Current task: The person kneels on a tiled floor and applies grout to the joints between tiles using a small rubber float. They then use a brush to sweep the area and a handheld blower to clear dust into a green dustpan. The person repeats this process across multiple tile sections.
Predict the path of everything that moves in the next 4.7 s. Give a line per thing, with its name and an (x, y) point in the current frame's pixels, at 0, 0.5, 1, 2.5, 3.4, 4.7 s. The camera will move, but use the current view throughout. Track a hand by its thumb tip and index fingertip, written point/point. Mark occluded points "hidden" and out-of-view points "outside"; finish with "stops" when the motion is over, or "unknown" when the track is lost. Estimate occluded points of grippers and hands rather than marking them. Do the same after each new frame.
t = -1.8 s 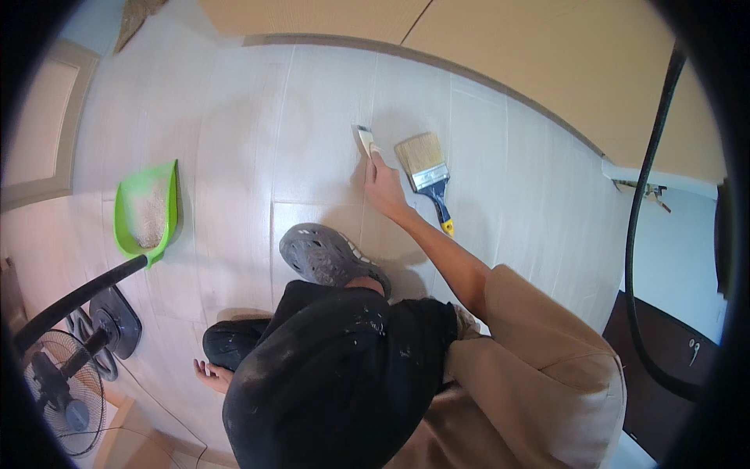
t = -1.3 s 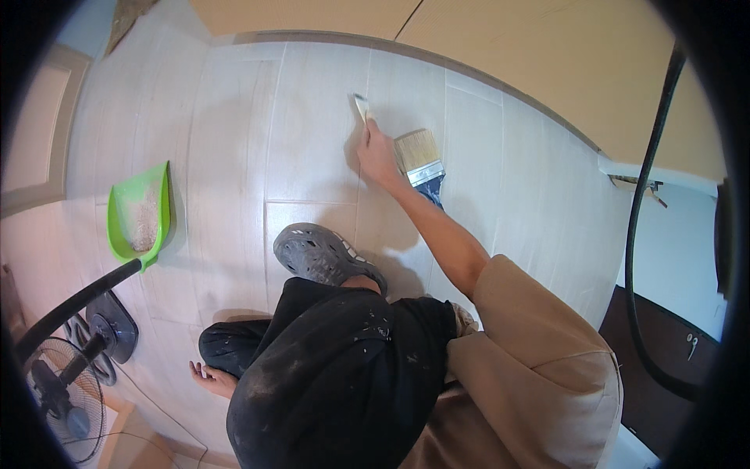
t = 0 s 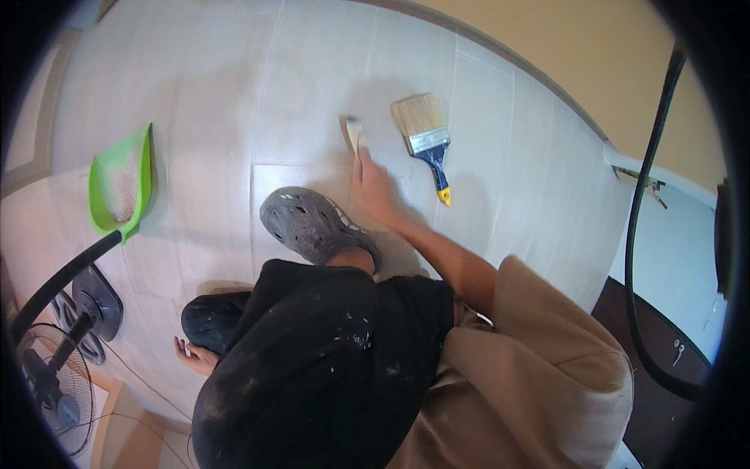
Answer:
cream-handled scraper: (355, 137) (430, 89) (469, 150) stops
wide paintbrush with blue and yellow handle: (428, 140) (428, 140) (427, 142) (427, 38) (404, 47) (346, 101)
left hand: (186, 346)/(174, 338) (186, 346)/(175, 339) (190, 333)/(183, 325) stops
right hand: (356, 168)/(361, 150) (426, 113)/(431, 101) (432, 170)/(439, 147) (462, 48)/(453, 39) (410, 68)/(411, 69) (351, 128)/(354, 126)

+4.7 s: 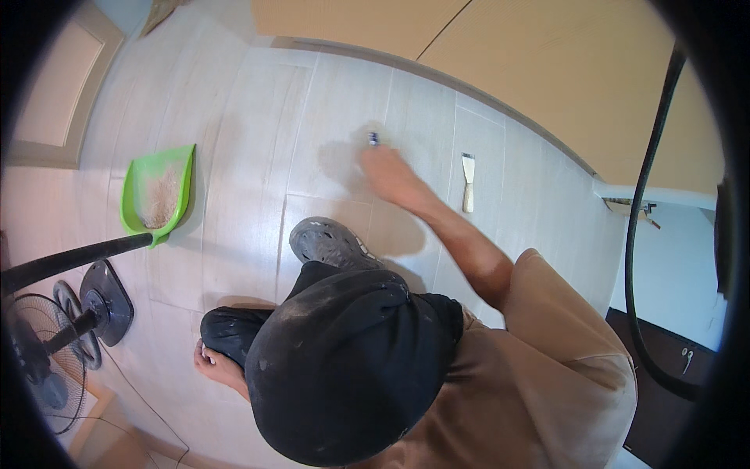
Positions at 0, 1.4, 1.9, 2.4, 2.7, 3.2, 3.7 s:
wide paintbrush with blue and yellow handle: (374, 140) (319, 84) (324, 104) (287, 137) (315, 123) (280, 162) (243, 221)
green dustpan with long black handle: (158, 193) (157, 196) (169, 219) (207, 227) (208, 228) (208, 225) (205, 236)
left hand: (204, 349)/(199, 341) (81, 249)/(76, 259) (89, 298)/(78, 291) (128, 309)/(120, 299) (132, 308)/(124, 300) (135, 305)/(126, 297) (134, 315)/(124, 304)
right hand: (371, 166)/(373, 166) (332, 109)/(333, 109) (329, 132)/(328, 132) (307, 163)/(300, 151) (320, 161)/(318, 148) (297, 193)/(287, 180) (282, 226)/(265, 217)

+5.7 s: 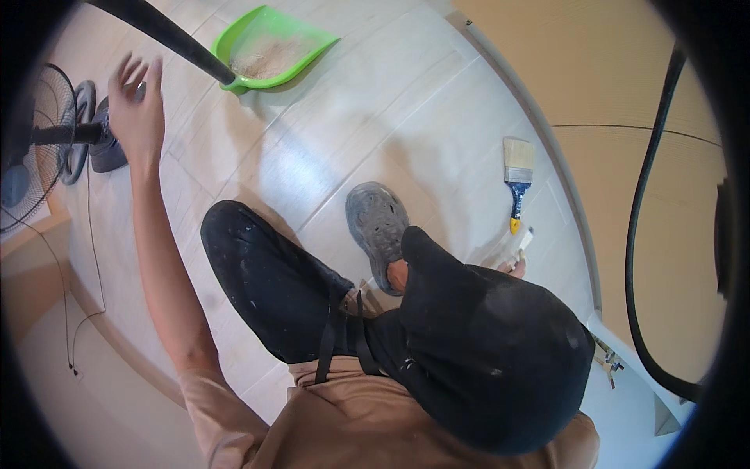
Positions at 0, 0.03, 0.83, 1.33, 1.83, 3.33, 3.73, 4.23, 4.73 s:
cream-handled scraper: (521, 246) (518, 241) (328, 196) (332, 196) (336, 193) (370, 149) (361, 163) (361, 162) (377, 142)
left hand: (157, 59)/(137, 57) (156, 81)/(137, 77) (333, 205)/(342, 221) (333, 203)/(338, 230) (335, 199)/(343, 229) (366, 161)/(365, 191) (360, 170)/(359, 197) (361, 170)/(361, 197) (372, 153)/(366, 178)
right hand: (499, 254)/(515, 246) (493, 252)/(509, 243) (380, 213)/(380, 201) (377, 210)/(374, 203) (377, 209)/(375, 202) (382, 211)/(380, 195) (382, 213)/(381, 195) (380, 214)/(379, 192) (382, 212)/(380, 188)

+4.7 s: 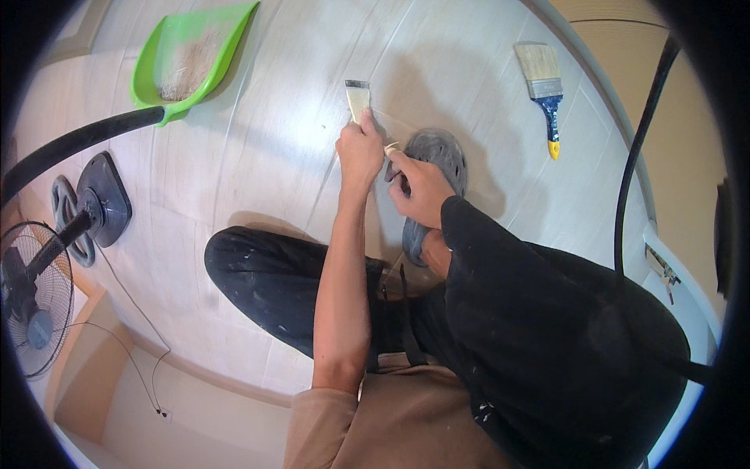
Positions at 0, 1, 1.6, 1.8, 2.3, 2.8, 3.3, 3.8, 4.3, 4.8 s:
cream-handled scraper: (360, 108) (327, 195) (323, 201) (325, 201) (326, 195) (326, 189) (328, 190) (340, 151) (340, 147) (347, 146)
left hand: (364, 115)/(369, 144) (330, 201)/(341, 226) (329, 202)/(346, 228) (328, 202)/(342, 228) (330, 193)/(344, 220) (333, 189)/(345, 215) (335, 183)/(344, 211) (344, 164)/(349, 193) (345, 158)/(350, 186) (355, 143)/(358, 164)

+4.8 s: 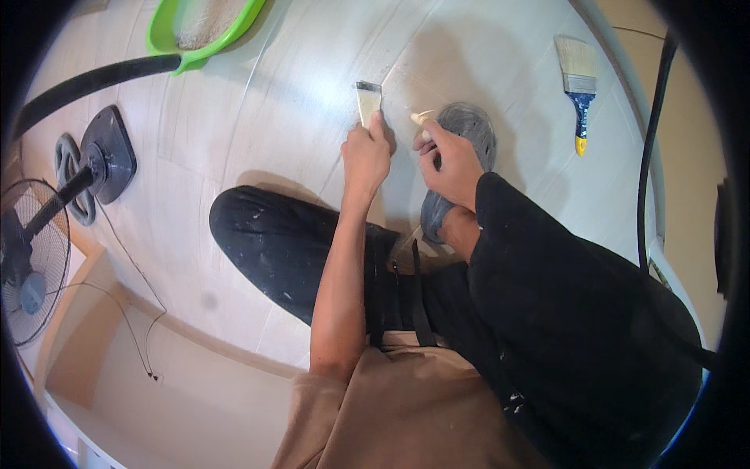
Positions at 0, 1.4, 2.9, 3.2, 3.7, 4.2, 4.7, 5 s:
cream-handled scraper: (369, 109) (338, 156) (338, 119) (245, 174) (232, 188) stops
wide paintbrush with blue and yellow handle: (579, 84) (579, 84) (579, 84) (581, 77) (361, 206) (379, 107) (417, 2) (384, 125)
left hand: (380, 106)/(378, 128) (342, 161)/(348, 188) (342, 123)/(358, 159) (254, 169)/(279, 197) (230, 178)/(252, 194) stops
right hand: (424, 154)/(414, 122) (419, 150)/(410, 128) (536, 105)/(556, 90) (576, 99)/(593, 94) (409, 173)/(405, 162) (435, 97)/(438, 88) outside (448, 92)/(439, 82)

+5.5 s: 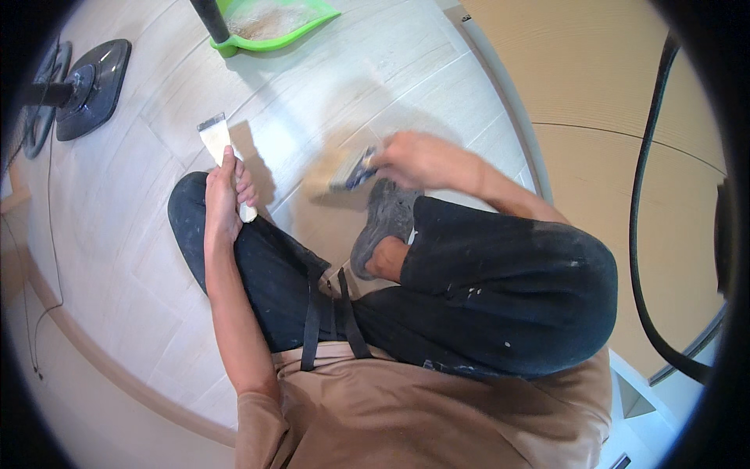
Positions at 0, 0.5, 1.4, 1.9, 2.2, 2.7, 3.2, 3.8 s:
cream-handled scraper: (223, 155) (222, 155) (220, 157) (119, 262) (169, 296) (185, 309) (190, 315) (255, 122)
wide paintbrush with blue and yellow handle: (353, 170) (444, 97) (357, 150) (344, 173) (422, 86) (483, 141) (404, 155) (404, 155)
left hand: (228, 148)/(238, 174) (229, 145)/(240, 173) (238, 146)/(245, 165) (141, 252)/(131, 239) (178, 297)/(160, 295) (198, 312)/(181, 314) (202, 316)/(187, 318) (265, 123)/(269, 123)
right hand: (395, 168)/(388, 160) (474, 109)/(470, 101) (379, 159)/(376, 148) (370, 177)/(366, 167) (429, 111)/(429, 98) (479, 170)/(490, 157) (351, 120)/(342, 108) (315, 82)/(309, 83)

